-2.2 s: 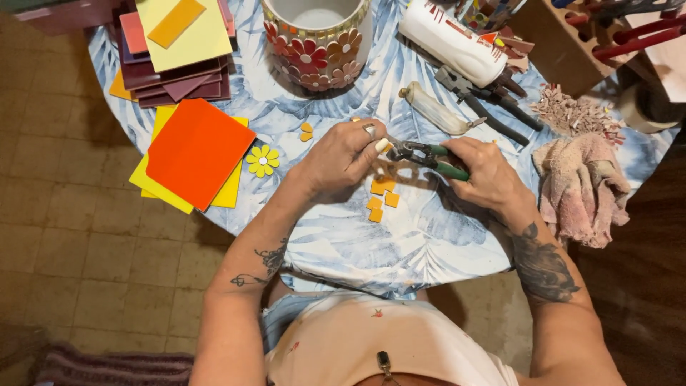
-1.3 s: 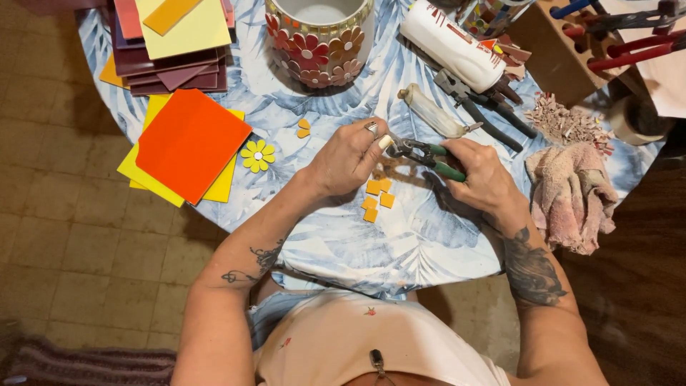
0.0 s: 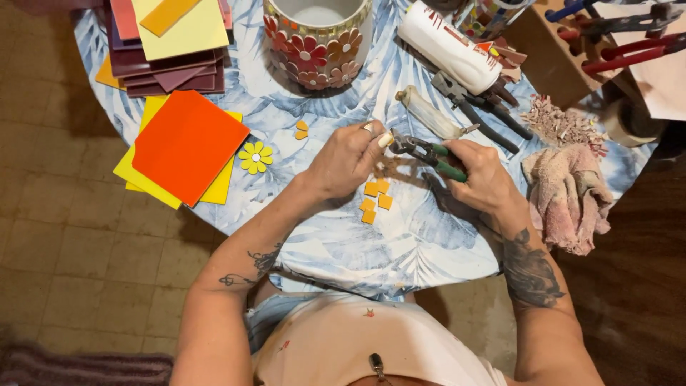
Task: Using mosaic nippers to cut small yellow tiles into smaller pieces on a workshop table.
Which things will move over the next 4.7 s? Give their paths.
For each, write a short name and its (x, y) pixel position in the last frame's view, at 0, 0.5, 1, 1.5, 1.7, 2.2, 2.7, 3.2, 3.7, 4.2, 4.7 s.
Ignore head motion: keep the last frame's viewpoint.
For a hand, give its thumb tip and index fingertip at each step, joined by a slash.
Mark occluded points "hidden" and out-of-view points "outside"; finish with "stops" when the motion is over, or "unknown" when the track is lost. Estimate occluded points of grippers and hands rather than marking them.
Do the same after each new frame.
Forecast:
green-handled mosaic nippers: (427, 152) (425, 152) (426, 153) (426, 154) (424, 157) (422, 160) (420, 164) (419, 170) stops
yellow-orange petal-shaped tile piece: (390, 140) (389, 141) (390, 142) (389, 144) (387, 147) (386, 150) (382, 158) (380, 169) (380, 172) (381, 164) (379, 170)
left hand: (383, 137)/(380, 151) (377, 137)/(380, 154) (378, 137)/(382, 154) (378, 137)/(383, 152) (379, 139)/(385, 152) (380, 143)/(387, 154) (379, 146)/(382, 163) (378, 159)/(377, 171) (381, 161)/(375, 177) (379, 154)/(376, 168) (379, 161)/(368, 176)
right hand: (441, 172)/(440, 150) (440, 172)/(438, 155) (440, 170)/(437, 151) (440, 169)/(438, 157) (439, 172)/(433, 150) (436, 173)/(432, 155) (435, 177)/(428, 157) (437, 183)/(430, 161) stops

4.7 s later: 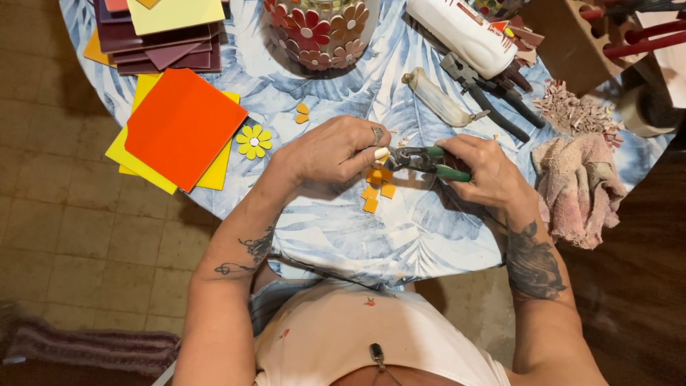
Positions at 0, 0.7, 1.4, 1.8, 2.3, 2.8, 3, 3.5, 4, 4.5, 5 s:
green-handled mosaic nippers: (423, 160) (434, 144) (430, 144) (429, 145) stops
yellow-orange petal-shaped tile piece: (384, 158) (399, 131) (399, 132) (399, 133) (393, 135) stops
left hand: (384, 148)/(372, 164) (390, 123)/(386, 140) (393, 124)/(388, 143) (393, 125)/(392, 144) (390, 127)/(387, 141) (390, 128)/(388, 144) stops
right hand: (440, 172)/(436, 150) (447, 161)/(446, 138) (444, 155)/(446, 138) (443, 156)/(450, 150) (440, 157)/(441, 139) (440, 157)/(442, 142) (440, 156)/(442, 142) (440, 159)/(442, 145) (441, 158)/(441, 146) (442, 156)/(444, 144) (443, 156)/(447, 153)

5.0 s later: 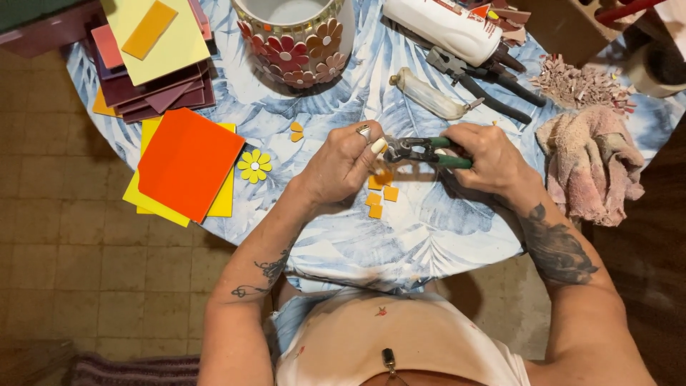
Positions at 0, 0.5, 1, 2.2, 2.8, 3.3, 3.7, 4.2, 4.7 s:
right hand: (441, 154)/(445, 149) (438, 159)/(436, 141) (442, 153)/(440, 138) (439, 155)/(436, 135) (438, 157)/(437, 143) (442, 153)/(442, 140) (440, 153)/(446, 146) (438, 152)/(438, 136) (439, 155)/(437, 133)

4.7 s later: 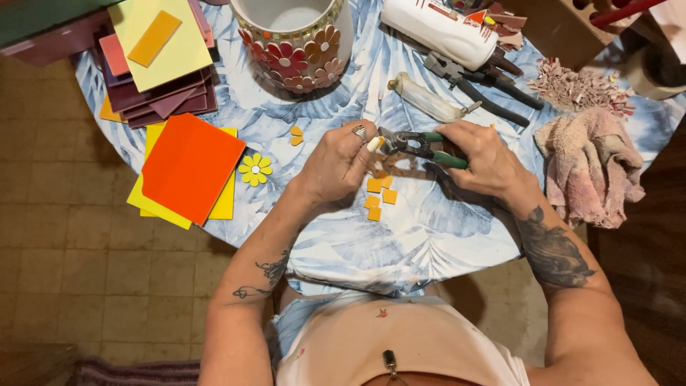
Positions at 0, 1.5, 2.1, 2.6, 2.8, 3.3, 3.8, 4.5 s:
green-handled mosaic nippers: (422, 145) (424, 143) (424, 145) (426, 145) (433, 129) (424, 109) (456, 90) (440, 117)
yellow-orange petal-shaped tile piece: (381, 142) (381, 137) (381, 138) (382, 140) (384, 145) (390, 139) (394, 144) (394, 152)
left hand: (373, 139)/(373, 153) (371, 133)/(374, 152) (370, 133)/(375, 151) (370, 136)/(375, 153) (378, 142)/(382, 160) (380, 143)/(385, 155) (385, 150)/(386, 159) (382, 137)/(389, 160)
right hand: (436, 157)/(434, 135) (436, 156)/(434, 136) (438, 157)/(435, 137) (440, 154)/(437, 143) (438, 153)/(435, 139) (386, 151)/(392, 139) (404, 145)/(410, 117) (396, 159)/(399, 133)

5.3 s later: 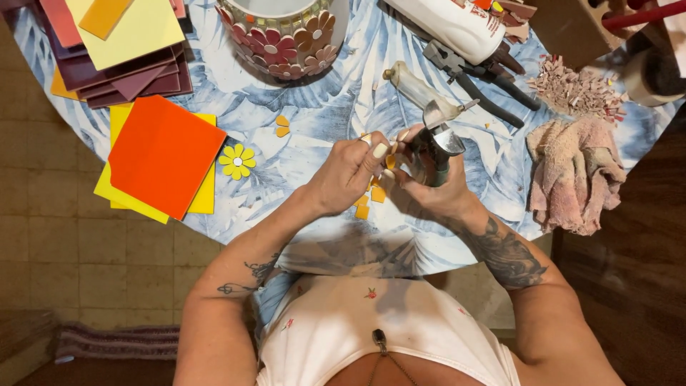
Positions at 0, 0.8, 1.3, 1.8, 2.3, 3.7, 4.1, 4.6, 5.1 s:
green-handled mosaic nippers: (437, 143) (437, 134) (431, 137) (428, 136) (425, 137) (459, 124) (448, 122) (438, 128) (423, 125)
yellow-orange petal-shaped tile piece: (390, 161) (317, 155) (275, 151) (281, 142) (278, 137) (282, 144) stops
small yellow-orange square tile: (378, 194) (378, 194) (378, 194) (378, 194) (378, 194) (378, 194) (378, 200) (372, 161) (363, 108)
left hand: (381, 145)/(386, 168) (286, 165)/(287, 159) (273, 169)/(259, 156) (281, 150)/(268, 145) (281, 144)/(268, 140) (345, 187)/(350, 179) (371, 209)/(376, 199) (390, 180)/(393, 175) (358, 135)/(370, 101)
right hand: (385, 172)/(399, 141) (391, 165)/(401, 133) (391, 164)/(398, 136) (395, 163)/(398, 133) (393, 164)/(395, 134) (412, 151)/(420, 125) (409, 157)/(415, 131) (425, 144)/(422, 133) (446, 146)/(441, 122)

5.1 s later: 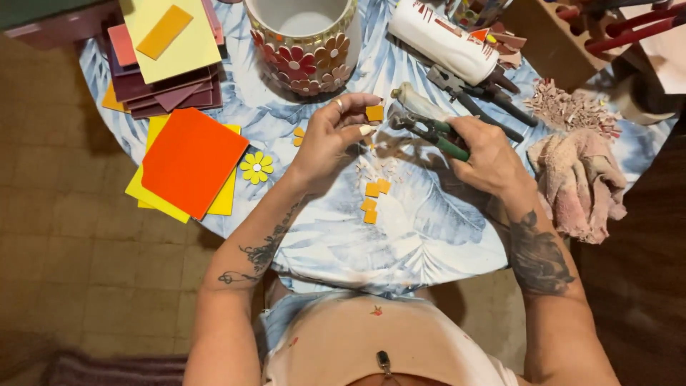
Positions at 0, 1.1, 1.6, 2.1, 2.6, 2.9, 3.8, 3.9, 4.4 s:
small yellow-orange square tile: (374, 113) (378, 123) (379, 124) (377, 123) (379, 123) (380, 125) (378, 123) (378, 125) (380, 128)
left hand: (370, 130)/(381, 100) (372, 120)/(374, 112) (372, 122)/(373, 113) (371, 123)/(373, 114) (371, 123)/(373, 113) (371, 124)/(373, 114) (370, 122)/(369, 112) (373, 124)/(371, 114) (374, 128)/(374, 117)
right hand: (451, 151)/(446, 129) (432, 153)/(435, 132) (429, 154)/(437, 142) (434, 152)/(439, 143) (436, 153)/(434, 130) (434, 152)/(435, 130) (435, 153)/(432, 135) (436, 153)/(433, 133) (436, 151)/(436, 143)

